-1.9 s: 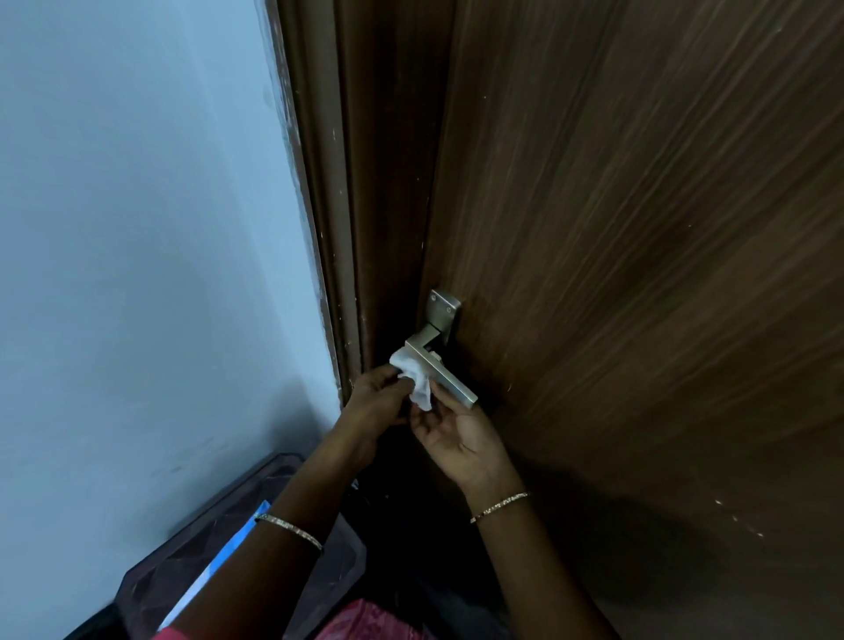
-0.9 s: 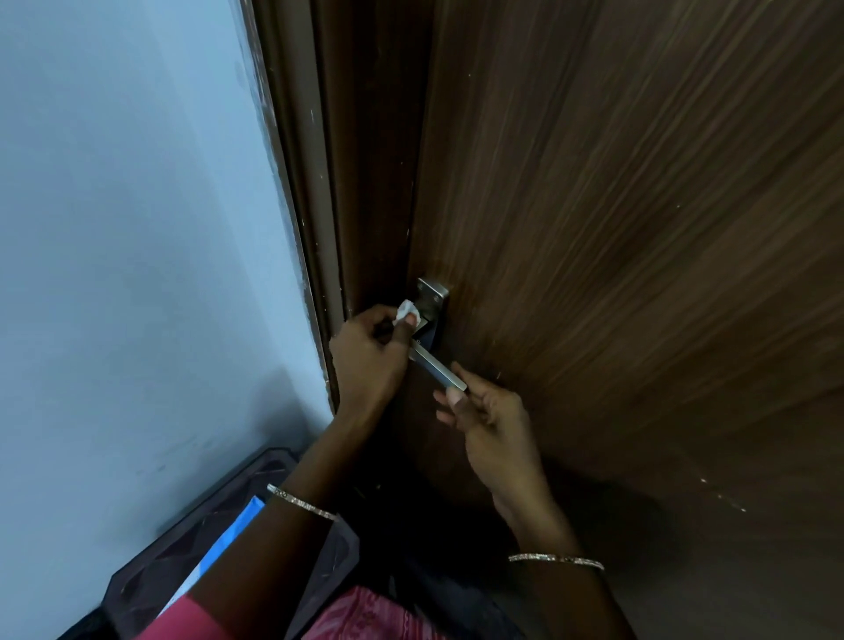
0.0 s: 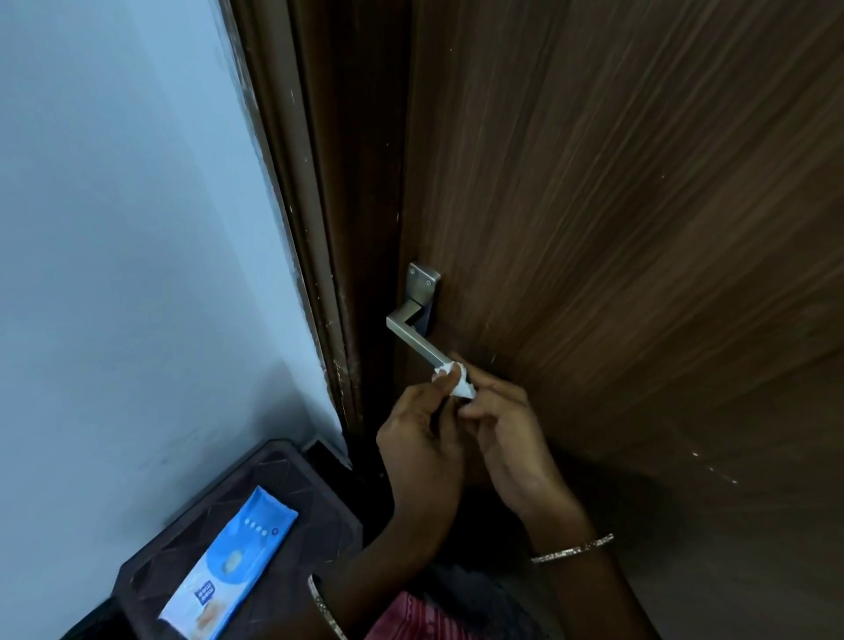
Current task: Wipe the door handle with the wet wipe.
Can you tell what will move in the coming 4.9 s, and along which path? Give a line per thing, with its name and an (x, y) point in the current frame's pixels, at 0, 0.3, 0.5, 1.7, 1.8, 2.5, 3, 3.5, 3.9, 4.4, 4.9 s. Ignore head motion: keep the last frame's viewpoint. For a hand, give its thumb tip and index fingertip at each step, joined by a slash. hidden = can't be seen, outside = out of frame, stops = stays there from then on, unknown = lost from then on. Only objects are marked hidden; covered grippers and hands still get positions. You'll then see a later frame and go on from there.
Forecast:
white wet wipe: (456, 379) (484, 396) (483, 363) (469, 380) (440, 385) (413, 340) (433, 358) (462, 375) (451, 375) (464, 378) (427, 368)
left hand: (447, 400)/(456, 363) (453, 422)/(470, 380) (390, 383)/(390, 353) (372, 368)/(385, 312) (373, 370)/(391, 315) (384, 349)/(396, 316) (382, 353)/(394, 309) (366, 360)/(393, 314) (369, 357)/(392, 315) (371, 360)/(392, 317) (367, 356)/(383, 311)
right hand: (462, 408)/(442, 364) (476, 400)/(479, 361) (484, 376)/(482, 351) (476, 385)/(467, 372) (449, 394)/(442, 382) (412, 352)/(397, 343) (429, 379)/(412, 362) (459, 387)/(443, 370) (464, 385)/(464, 362) (454, 386)/(460, 367) (451, 366)/(438, 341)

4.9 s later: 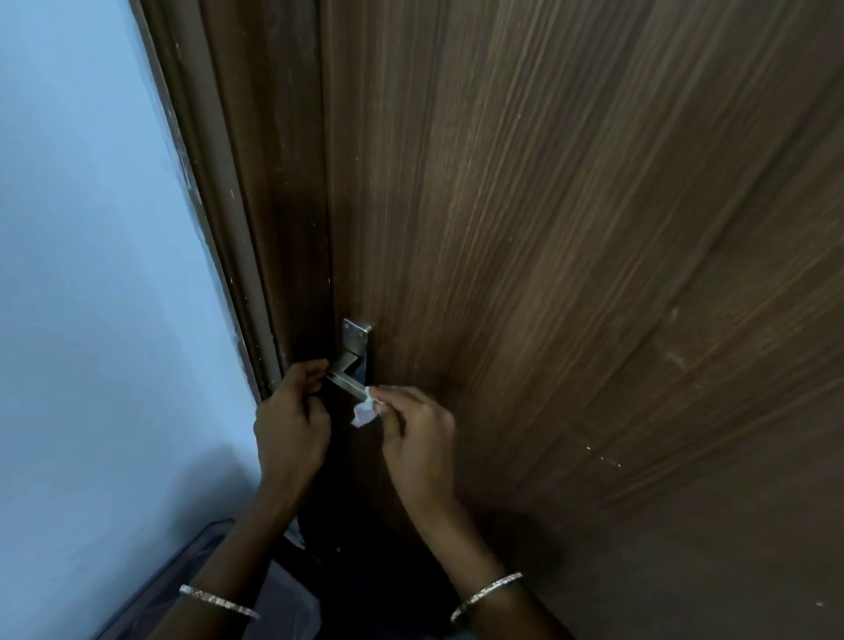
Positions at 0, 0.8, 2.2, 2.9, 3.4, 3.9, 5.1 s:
white wet wipe: (365, 409) (356, 412) (330, 380) (403, 420) (398, 413) (335, 385) (361, 338)
left hand: (310, 407)/(322, 364) (312, 407)/(319, 373) (330, 384)/(340, 387) (394, 443)/(399, 427) (326, 404)/(321, 376) (316, 400)/(327, 358) (308, 400)/(329, 363)
right hand: (386, 404)/(373, 384) (369, 411)/(357, 400) (400, 405)/(392, 394) (411, 420)/(411, 399) (410, 417)/(408, 403) (348, 396)/(336, 393) (369, 332)/(377, 323)

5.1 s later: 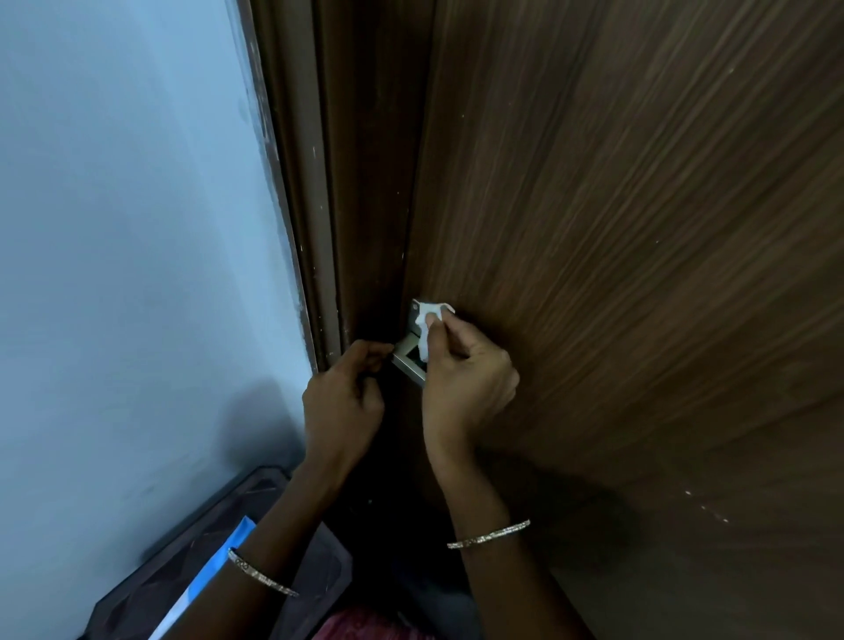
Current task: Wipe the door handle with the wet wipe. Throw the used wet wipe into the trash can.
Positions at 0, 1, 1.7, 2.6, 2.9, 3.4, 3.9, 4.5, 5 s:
white wet wipe: (430, 325) (401, 306) (404, 324) (426, 357) (401, 323) (413, 323) (396, 335) (447, 388) (451, 454)
left hand: (366, 381)/(391, 345) (399, 316)/(397, 297) (391, 324)/(401, 325) (390, 343)/(401, 349) (390, 320)/(405, 331) (412, 332)/(415, 324) (390, 350)/(396, 336) (440, 406)/(452, 398) (434, 462)/(426, 424)
right hand: (439, 319)/(448, 310) (441, 316)/(424, 288) (464, 404)/(457, 380) (464, 408)/(456, 382) (462, 408)/(455, 382) (466, 409)/(456, 383) (467, 413)/(456, 385) (454, 395)/(451, 391) (440, 437)/(451, 429)

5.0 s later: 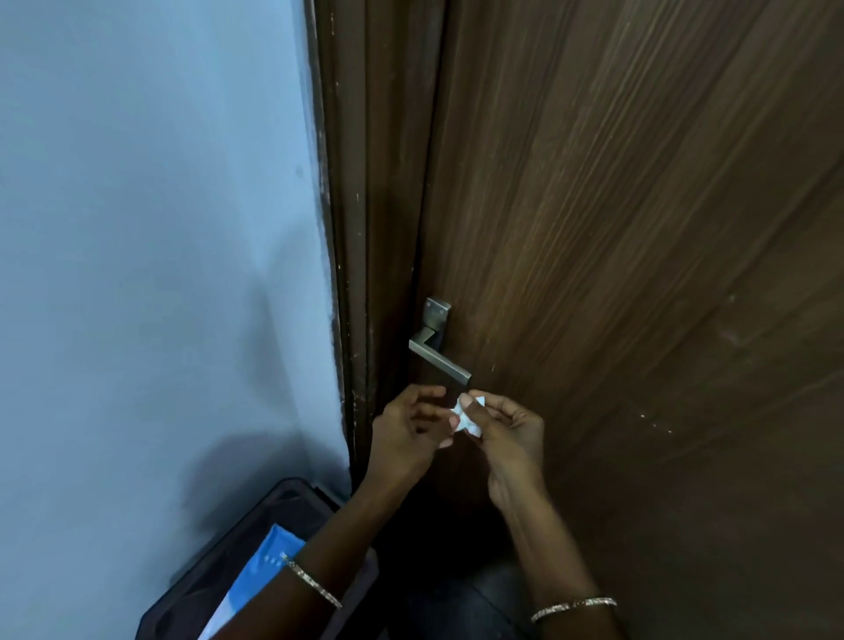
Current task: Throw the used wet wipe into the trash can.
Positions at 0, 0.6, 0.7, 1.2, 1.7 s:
white wet wipe: (467, 414) (366, 631) outside outside outside
left hand: (455, 420)/(445, 394) outside/(346, 631) outside outside outside
right hand: (457, 402)/(464, 397) (362, 630)/(374, 607) outside outside outside

